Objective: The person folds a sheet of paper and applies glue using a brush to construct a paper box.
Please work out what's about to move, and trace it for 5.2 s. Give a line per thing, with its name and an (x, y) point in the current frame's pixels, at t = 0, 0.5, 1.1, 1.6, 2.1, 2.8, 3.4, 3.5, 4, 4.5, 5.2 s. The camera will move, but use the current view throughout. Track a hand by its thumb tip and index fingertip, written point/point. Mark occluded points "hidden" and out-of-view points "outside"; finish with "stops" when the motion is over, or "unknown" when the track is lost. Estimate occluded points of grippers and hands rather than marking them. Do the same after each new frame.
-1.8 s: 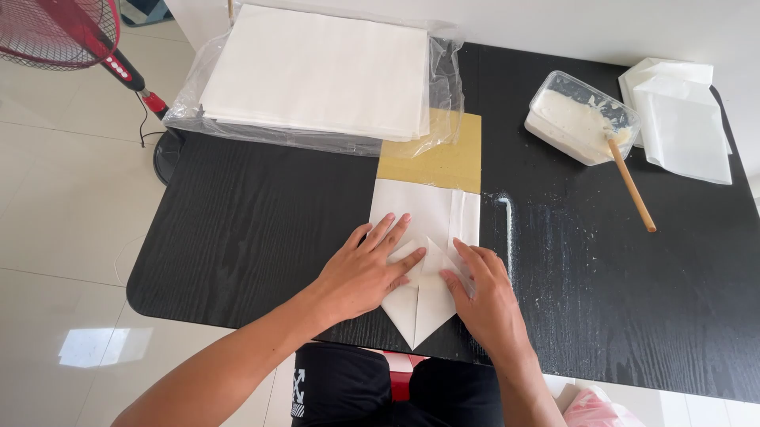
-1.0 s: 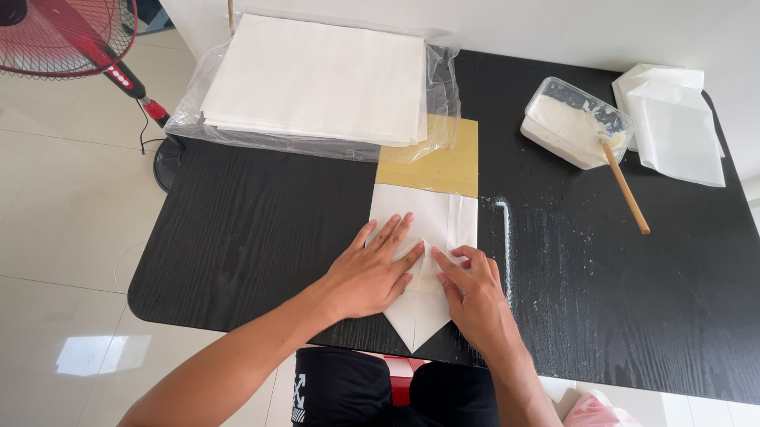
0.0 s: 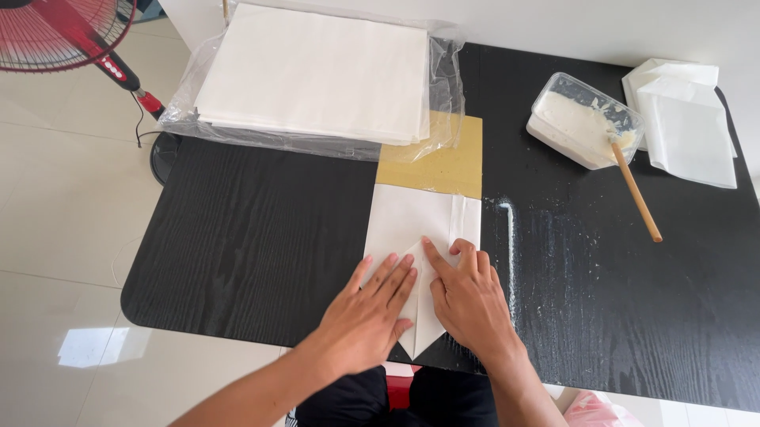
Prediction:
folded white paper sleeve around yellow card: (423, 255) (422, 258) (419, 268) (420, 274) stops
left hand: (415, 320)/(415, 271) (416, 350)/(412, 277) (411, 378)/(411, 290) (402, 367)/(409, 298) (403, 365)/(411, 336) (395, 352)/(404, 343) (390, 349)/(397, 334) (392, 343)/(393, 330) (416, 313)/(395, 275) (417, 304)/(394, 272) (399, 290)/(396, 289)
right hand: (440, 277)/(427, 240) (441, 313)/(436, 277) (416, 371)/(424, 302) (410, 378)/(416, 291) (417, 369)/(418, 322) (432, 357)/(422, 344) (429, 351)/(433, 343) (430, 348)/(434, 342) (420, 324)/(441, 300) (438, 302)/(443, 287) (437, 302)/(440, 301)

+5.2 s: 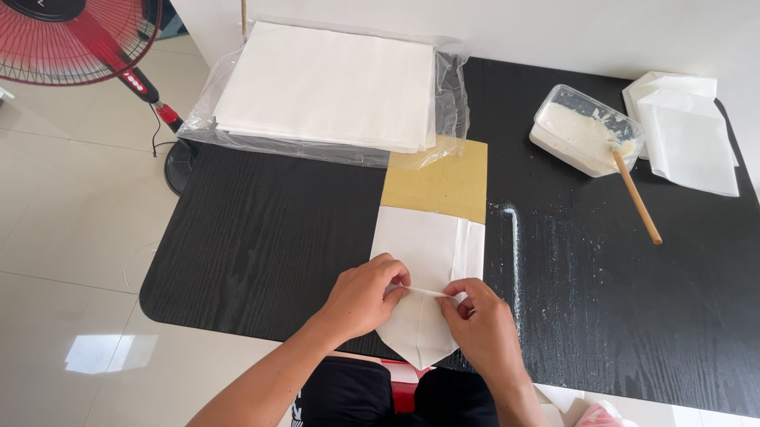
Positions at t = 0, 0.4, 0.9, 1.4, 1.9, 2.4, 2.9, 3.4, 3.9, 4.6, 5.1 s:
wooden-handled glue brush: (635, 196) (635, 196) (635, 196) (635, 196) (635, 196) (635, 196) (655, 177) (700, 140) (669, 153) (607, 162) (536, 188)
left hand: (406, 290)/(403, 289) (395, 310)/(417, 305) (398, 308)/(420, 302) (399, 326)/(423, 318) (395, 325)/(418, 319) (408, 315)/(421, 286) (410, 297)/(413, 291) (419, 274)/(405, 266) (422, 268)/(411, 267) (414, 276)/(396, 273) (411, 274)/(399, 272)
right hand: (443, 301)/(446, 301) (451, 327)/(431, 304) (449, 325)/(436, 305) (454, 372)/(435, 306) (419, 326)/(437, 292) (548, 260)/(583, 248) (645, 171)/(642, 168) outside/(732, 144) (712, 160)/(700, 162) (604, 167)/(595, 157) (512, 205)/(504, 197)

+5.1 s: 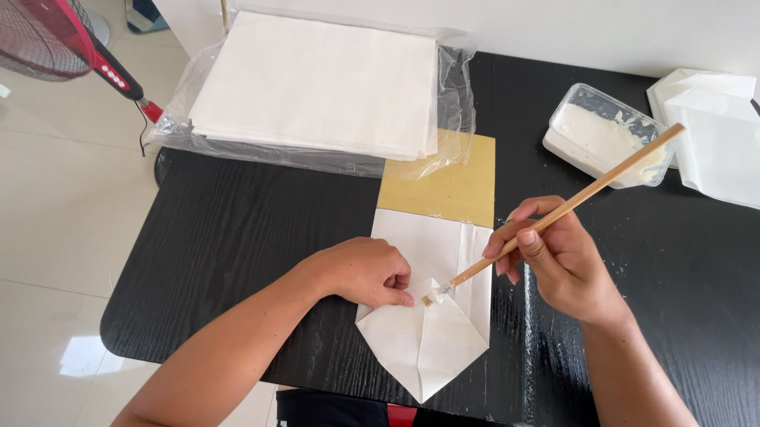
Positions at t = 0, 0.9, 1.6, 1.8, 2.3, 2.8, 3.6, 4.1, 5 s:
wooden-handled glue brush: (556, 213) (600, 220) (594, 223) (568, 223) (595, 224) (570, 232) (540, 240) (565, 237) (553, 246)
left hand: (405, 303)/(393, 300) (400, 305)/(391, 303) (399, 305)/(391, 304) (398, 307)/(391, 303) (389, 321)/(381, 308) (392, 320)/(375, 310) (390, 322)/(367, 315) stops
right hand: (525, 229)/(514, 219) (526, 249)/(516, 233) (515, 247)/(512, 237) (509, 256)/(502, 246) (519, 248)/(517, 242) (501, 259)/(499, 253) (480, 264)/(479, 260) (493, 260)/(496, 255) (483, 271)/(483, 261)

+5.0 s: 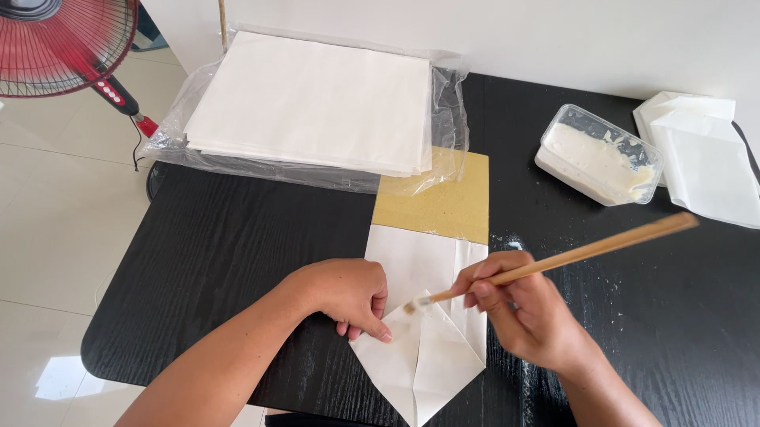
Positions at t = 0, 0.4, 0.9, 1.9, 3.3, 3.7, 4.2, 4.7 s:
wooden-handled glue brush: (552, 262) (553, 251) (583, 238) (608, 233) (598, 234) (584, 254) (573, 252) (553, 248)
right hand: (481, 288)/(481, 277) (494, 287)/(485, 278) (524, 276)/(510, 259) (536, 274)/(510, 245) (530, 283)/(507, 260) (505, 275)/(497, 274) (500, 276)/(491, 276) (494, 285)/(473, 277)

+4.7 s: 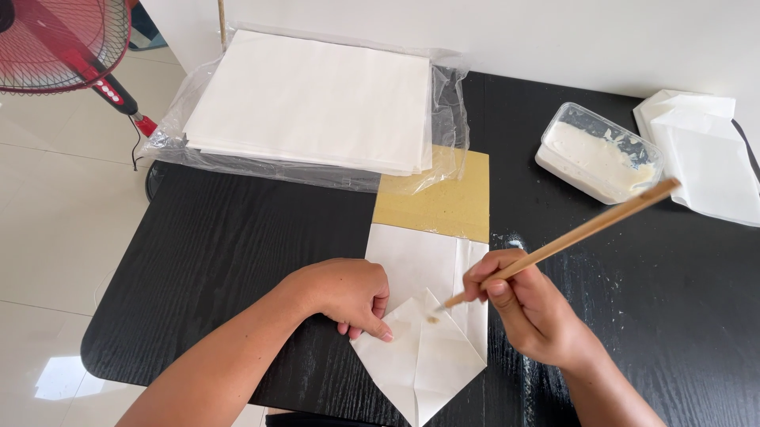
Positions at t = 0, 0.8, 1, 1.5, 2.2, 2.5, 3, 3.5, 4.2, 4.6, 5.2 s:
wooden-handled glue brush: (556, 247) (568, 269) (592, 248) (582, 267) (536, 262) (559, 252) (597, 259) (598, 259) (602, 251) (583, 245) (602, 241)
right hand: (496, 284)/(476, 275) (490, 285)/(483, 285) (516, 283)/(499, 280) (505, 284)/(496, 286) (480, 286)/(472, 287) (499, 275)/(496, 275) (511, 277)/(511, 275) (515, 275)/(515, 276) (538, 268)/(535, 269) (508, 273)/(503, 272) (522, 271)/(519, 272)

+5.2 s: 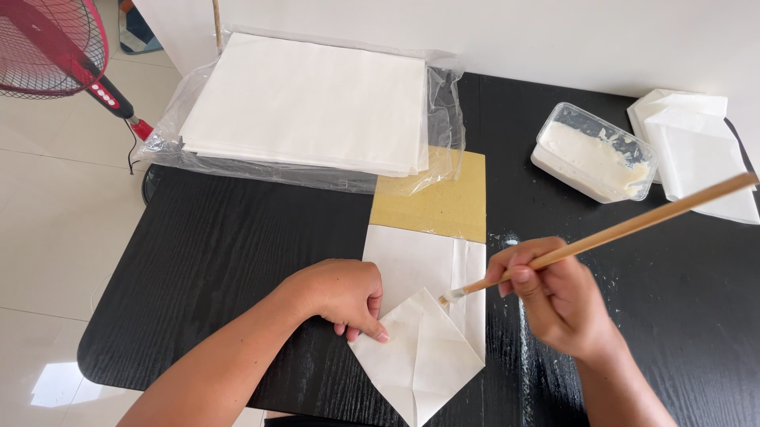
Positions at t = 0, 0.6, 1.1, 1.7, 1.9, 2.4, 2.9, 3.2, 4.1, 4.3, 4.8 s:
wooden-handled glue brush: (597, 238) (574, 242) (581, 239) (576, 259) (586, 272) (550, 243) (582, 278) (574, 252) (571, 267) (576, 271) (554, 262)
right hand: (519, 269)/(516, 271) (512, 282)/(507, 286) (519, 279)/(500, 269) (502, 285)/(485, 274) (503, 280)/(494, 280) (498, 292)/(469, 261) (500, 291)/(491, 289) (508, 297)/(485, 284) (494, 288)/(482, 282) (503, 280)/(494, 281) (486, 287)/(473, 288)

